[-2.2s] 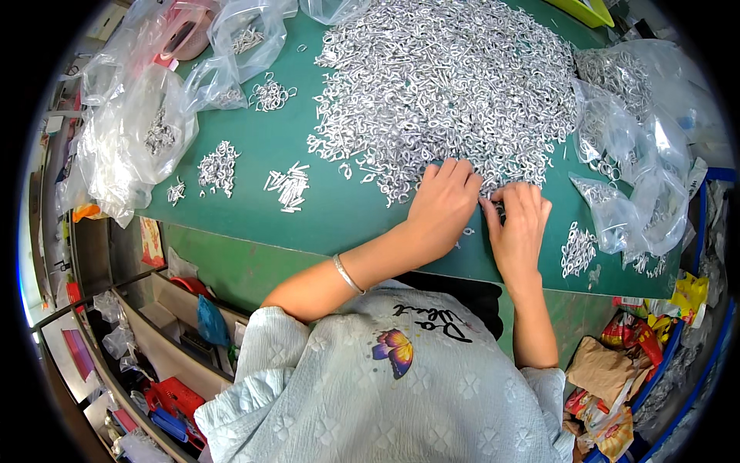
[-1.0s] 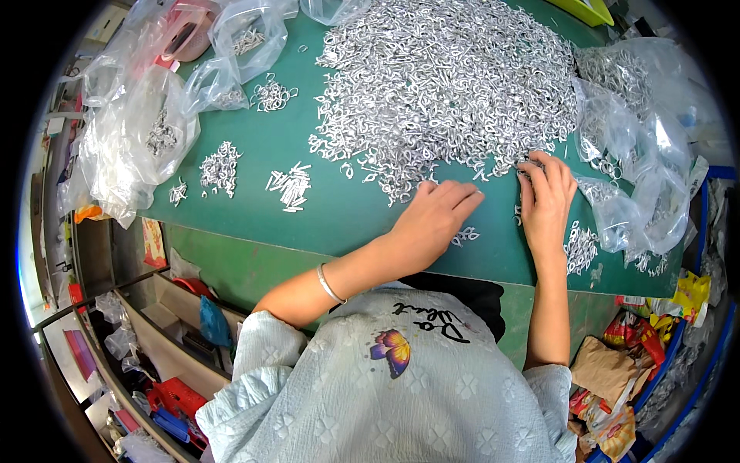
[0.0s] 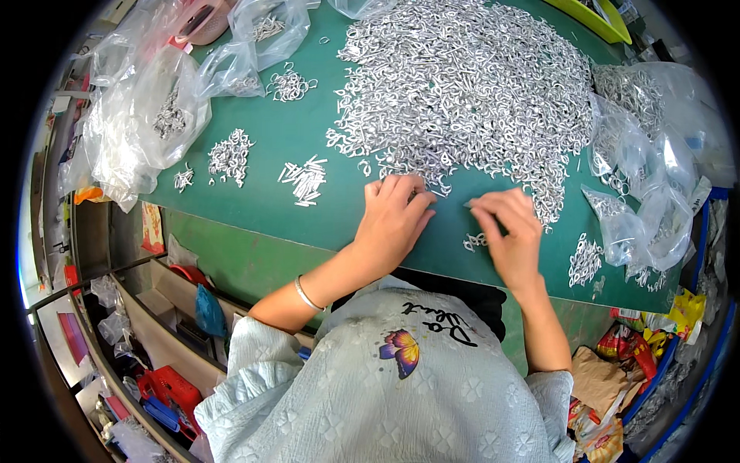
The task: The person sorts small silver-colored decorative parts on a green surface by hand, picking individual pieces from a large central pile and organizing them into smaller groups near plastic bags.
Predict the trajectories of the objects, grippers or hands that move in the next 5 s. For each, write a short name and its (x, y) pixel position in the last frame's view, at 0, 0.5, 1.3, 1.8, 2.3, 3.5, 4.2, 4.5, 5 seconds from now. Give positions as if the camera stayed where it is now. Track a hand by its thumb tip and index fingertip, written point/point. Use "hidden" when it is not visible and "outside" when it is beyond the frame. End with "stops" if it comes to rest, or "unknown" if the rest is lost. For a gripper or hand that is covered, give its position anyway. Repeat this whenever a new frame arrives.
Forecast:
small silver rod: (429, 208) (425, 226) (330, 181) stops
left hand: (426, 213)/(434, 203) (417, 229)/(421, 217) (348, 206)/(344, 192) (374, 223)/(366, 209) (349, 178)/(345, 155) (382, 154)/(386, 130) (441, 204)/(449, 181) (428, 187)/(434, 176) (376, 187)/(387, 171)
right hand: (474, 211)/(477, 204) (445, 212)/(450, 209) (449, 208)/(444, 203) (390, 188)/(387, 175) (422, 191)/(419, 175) (480, 167)/(475, 155) (453, 190)/(451, 185) (459, 153)/(459, 124) (433, 143)/(424, 126)

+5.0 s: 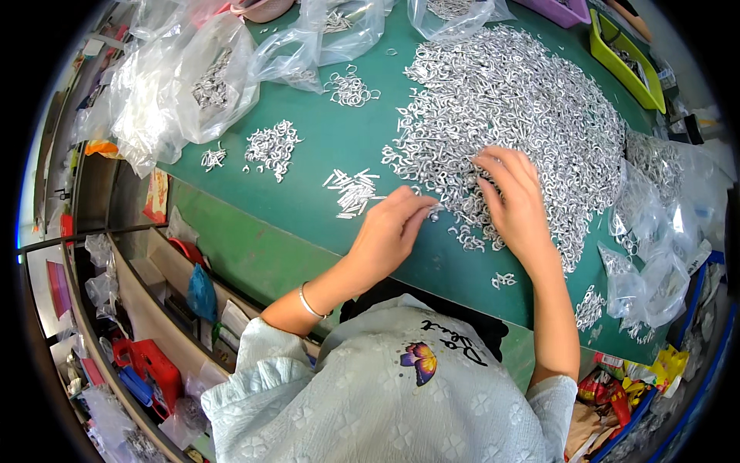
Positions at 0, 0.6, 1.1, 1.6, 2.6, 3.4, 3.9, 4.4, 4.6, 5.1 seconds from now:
thin metal pin: (439, 206) (432, 206) (440, 200) (425, 207) (422, 193) hidden hidden hidden hidden hidden
left hand: (420, 213)/(434, 201) (419, 212)/(434, 201) (429, 201)/(440, 200) (415, 205)/(425, 202) (411, 198)/(417, 187) (457, 225)/(481, 205) (464, 239)/(492, 218) (447, 186)/(467, 164) (472, 252)/(487, 236) (470, 242)/(485, 228)
right hand: (481, 182)/(477, 166) (428, 142)/(428, 139) (446, 193)/(443, 196) (429, 151)/(427, 143) (492, 209)/(497, 194) (486, 244)/(489, 222) (546, 224)/(550, 211) (549, 225)/(555, 215) (500, 221)/(500, 198) (540, 227)/(545, 214)

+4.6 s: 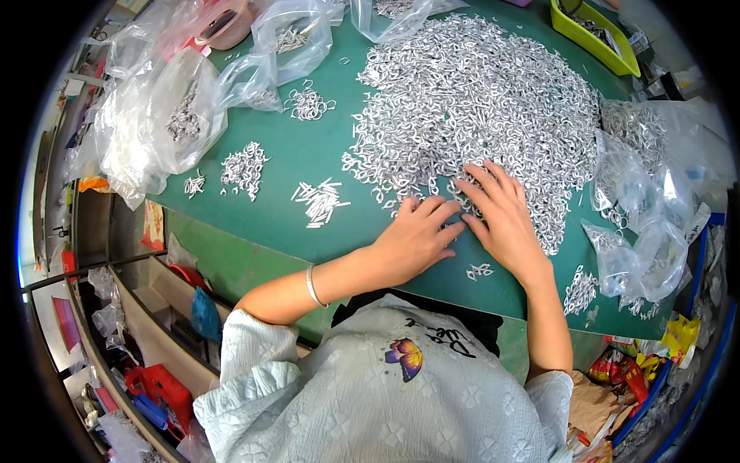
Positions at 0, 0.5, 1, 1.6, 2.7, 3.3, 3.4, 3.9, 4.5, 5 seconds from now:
left hand: (448, 246)/(460, 229) (444, 236)/(457, 221) (444, 230)/(463, 215) (463, 229)/(481, 210) (365, 146)/(356, 122) (441, 219)/(455, 201) (443, 220)/(456, 203) (438, 219)/(454, 201) (447, 286)/(477, 272) (450, 238)/(476, 224)
right hand: (472, 212)/(468, 188) (516, 212)/(518, 199) (496, 241)/(497, 234) (500, 225)/(506, 220) (481, 239)/(489, 205) (494, 217)/(502, 213) (489, 220)/(496, 215) (498, 227)/(505, 219) (504, 272)/(508, 246) (523, 243)/(530, 234)

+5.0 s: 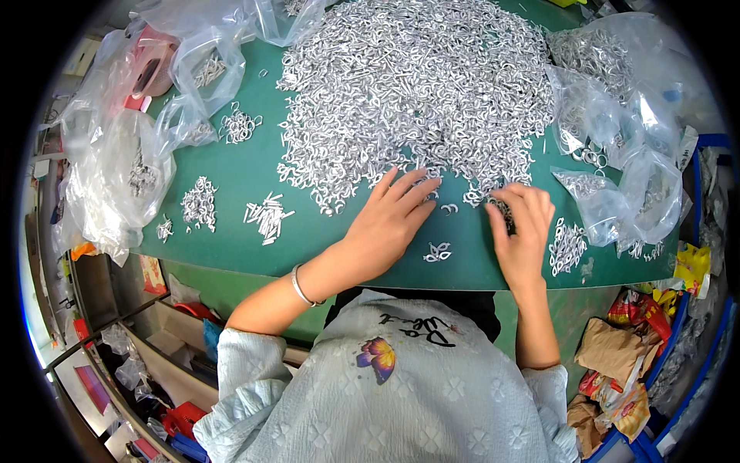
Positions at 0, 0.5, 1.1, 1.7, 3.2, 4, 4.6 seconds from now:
left hand: (407, 221)/(431, 201) (406, 204)/(424, 177) (411, 199)/(442, 173) (392, 214)/(415, 190) (419, 168)/(428, 155) (419, 228)/(428, 217) (435, 196)/(444, 179)
right hand: (489, 209)/(493, 197) (456, 234)/(459, 227) (459, 241)/(456, 209) (488, 187)/(489, 171) (455, 235)/(458, 231) (484, 207)/(489, 187) (475, 185)/(476, 175)

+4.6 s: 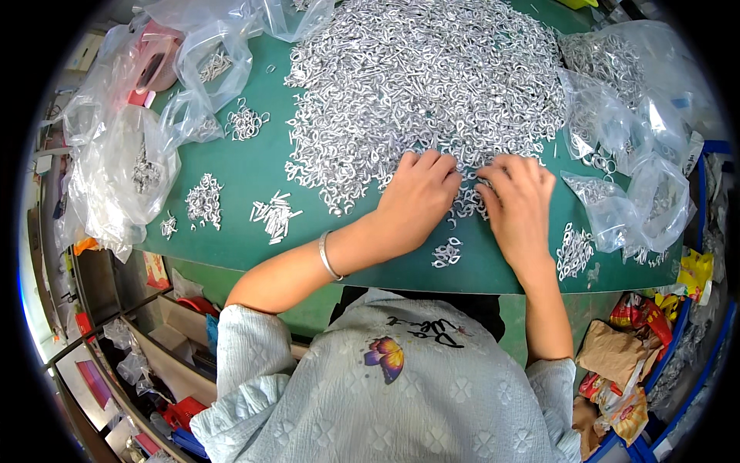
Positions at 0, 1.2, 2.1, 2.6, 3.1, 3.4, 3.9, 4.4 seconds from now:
left hand: (446, 197)/(455, 180) (444, 198)/(452, 184) (450, 252)/(460, 241) (436, 226)/(453, 212) (471, 196)/(479, 186) (454, 267)/(467, 255) (453, 229)/(468, 215) (449, 226)/(463, 214)
right hand: (486, 186)/(488, 176) (478, 191)/(481, 188) (498, 217)/(519, 183) (503, 212)/(500, 200) (525, 196)/(530, 185) (515, 194)/(513, 185) (527, 193)/(515, 182) (532, 189)/(535, 181)

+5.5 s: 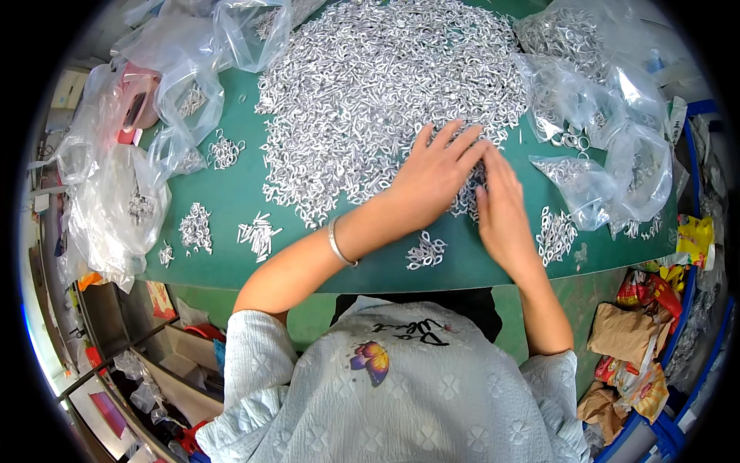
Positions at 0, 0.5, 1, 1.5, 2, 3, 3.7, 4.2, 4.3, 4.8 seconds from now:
left hand: (459, 172)/(480, 147) (427, 206)/(459, 184) (417, 201)/(431, 186) (436, 214)/(436, 205) (414, 226)/(432, 208) (400, 179)/(409, 166) (421, 214)/(446, 196) (439, 174)/(445, 164) (424, 172)/(429, 160) (447, 180)/(452, 171)
right hand: (479, 188)/(487, 149) (481, 204)/(477, 189) (478, 190)/(482, 190) (490, 193)/(492, 187) (460, 247)/(458, 232) (502, 152)/(485, 136) (485, 188)/(486, 175) (488, 187)/(494, 180) (496, 184)/(501, 173) (507, 177)/(508, 168)

